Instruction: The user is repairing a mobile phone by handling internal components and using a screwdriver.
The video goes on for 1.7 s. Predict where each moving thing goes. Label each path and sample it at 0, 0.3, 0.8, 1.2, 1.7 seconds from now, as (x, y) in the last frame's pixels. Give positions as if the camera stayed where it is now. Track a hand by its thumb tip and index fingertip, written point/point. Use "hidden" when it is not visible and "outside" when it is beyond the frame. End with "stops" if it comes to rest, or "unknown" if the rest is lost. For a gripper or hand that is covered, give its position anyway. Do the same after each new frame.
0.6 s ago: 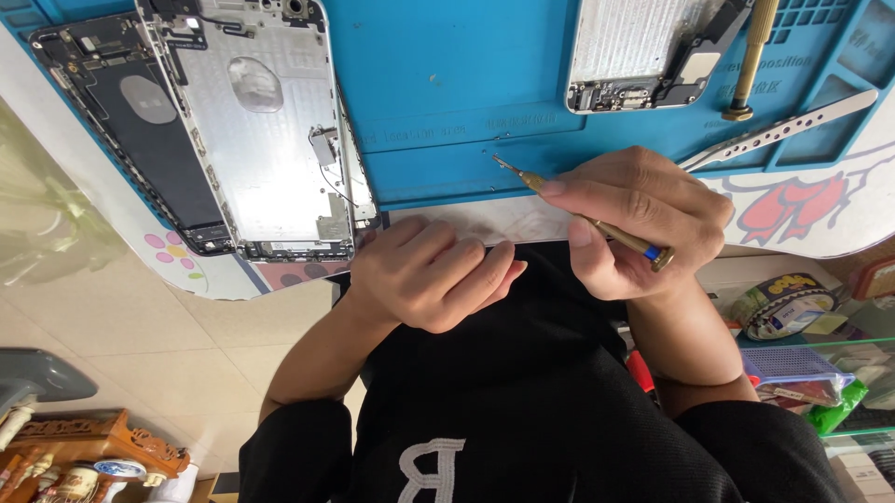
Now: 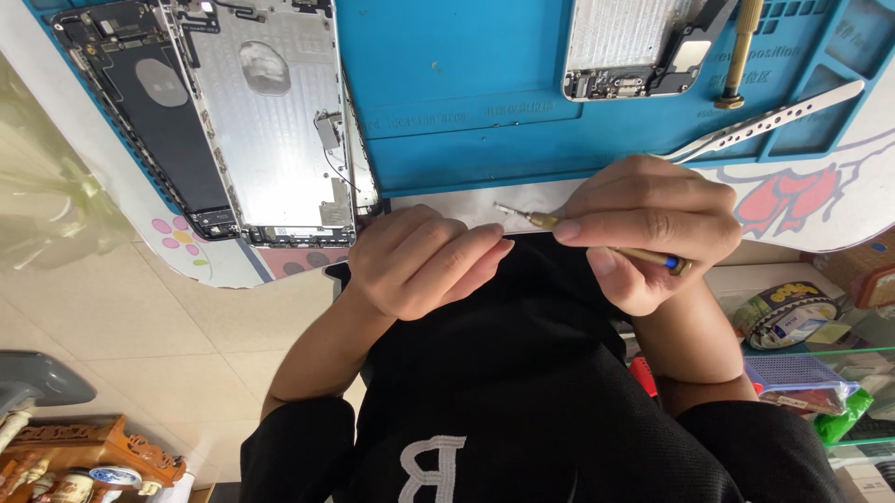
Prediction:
brass screwdriver with blue band: (594, 240) (602, 253) (599, 259) (604, 261) (610, 255)
left hand: (507, 235)/(489, 226) (503, 230)/(473, 215) (521, 246)/(506, 221) (520, 262)/(510, 249) (507, 260)/(486, 247)
right hand: (591, 236)/(572, 215) (601, 255)/(576, 236) (600, 259)/(572, 241) (600, 259)/(569, 242) (623, 257)/(586, 240)

